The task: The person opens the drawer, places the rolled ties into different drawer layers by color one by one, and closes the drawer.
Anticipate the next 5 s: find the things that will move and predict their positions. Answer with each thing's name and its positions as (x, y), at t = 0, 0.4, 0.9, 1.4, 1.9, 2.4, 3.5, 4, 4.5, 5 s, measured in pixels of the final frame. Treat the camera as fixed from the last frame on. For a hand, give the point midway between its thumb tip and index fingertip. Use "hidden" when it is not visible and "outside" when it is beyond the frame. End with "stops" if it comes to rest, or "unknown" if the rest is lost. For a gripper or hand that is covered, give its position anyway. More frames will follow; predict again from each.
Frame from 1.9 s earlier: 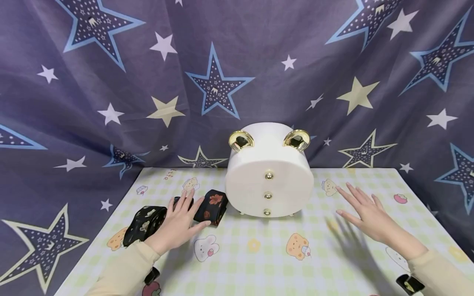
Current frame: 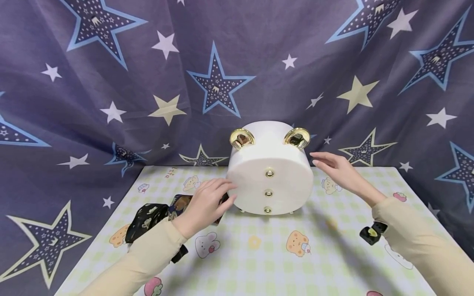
white top drawer with gold knob: (270, 169) (270, 169) (270, 169) (270, 169) (270, 169) (270, 169) (270, 170) (270, 172) (270, 177) (271, 182)
left hand: (230, 191) (237, 187) (244, 183) (251, 180) (260, 176) (265, 174) (266, 173) (266, 175) (266, 182) (266, 187)

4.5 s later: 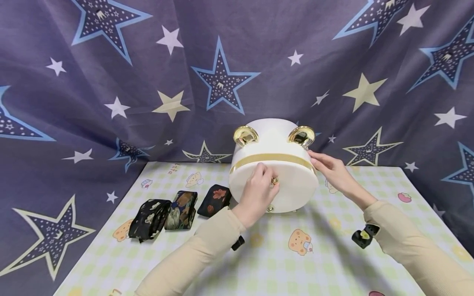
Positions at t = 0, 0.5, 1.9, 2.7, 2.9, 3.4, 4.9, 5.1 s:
white top drawer with gold knob: (274, 175) (275, 180) (275, 193) (276, 197) stops
left hand: (270, 180) (270, 185) (273, 203) (274, 210) (274, 211) (274, 212) (227, 222) (222, 220)

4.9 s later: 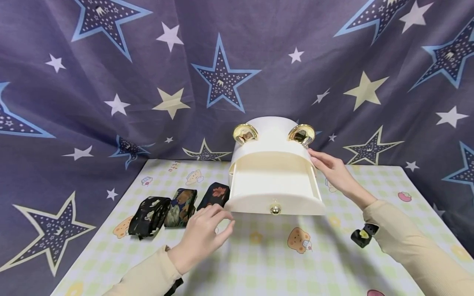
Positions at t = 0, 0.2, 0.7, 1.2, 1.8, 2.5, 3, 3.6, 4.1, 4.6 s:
left hand: (227, 220) (221, 218) (213, 207) (211, 201) (212, 196) (212, 193) (211, 193) (213, 193) (214, 193) (216, 194)

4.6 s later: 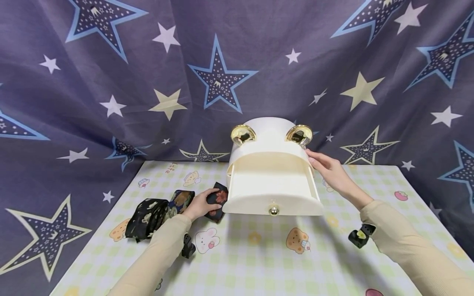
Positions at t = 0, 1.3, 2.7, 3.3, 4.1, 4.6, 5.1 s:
navy rolled tie with orange flowers: (216, 202) (214, 200) (204, 186) (200, 177) (212, 167) (232, 163) (247, 165)
left hand: (214, 195) (212, 194) (200, 181) (196, 172) (207, 161) (227, 159) (241, 161)

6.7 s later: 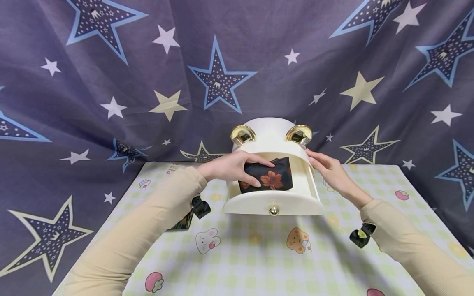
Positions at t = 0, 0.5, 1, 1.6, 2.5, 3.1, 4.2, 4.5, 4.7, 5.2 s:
left hand: (261, 176) (262, 175) (260, 173) (254, 172) (250, 174) (247, 169) (250, 185) (255, 194) (258, 199) (265, 209)

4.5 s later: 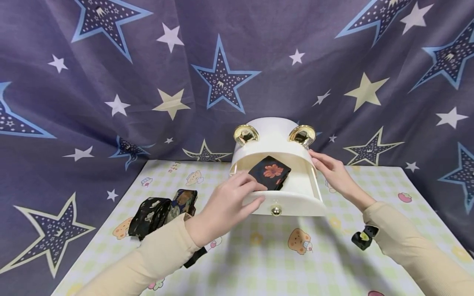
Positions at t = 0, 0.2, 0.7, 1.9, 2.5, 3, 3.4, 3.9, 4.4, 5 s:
white top drawer with gold knob: (276, 197) (276, 197) (276, 197) (276, 197) (276, 192) (275, 186) (275, 182) (274, 176) (274, 173) (274, 170)
left hand: (257, 194) (260, 199) (267, 209) (273, 212) (272, 204) (271, 195) (271, 189) (271, 183) (271, 179) (270, 174)

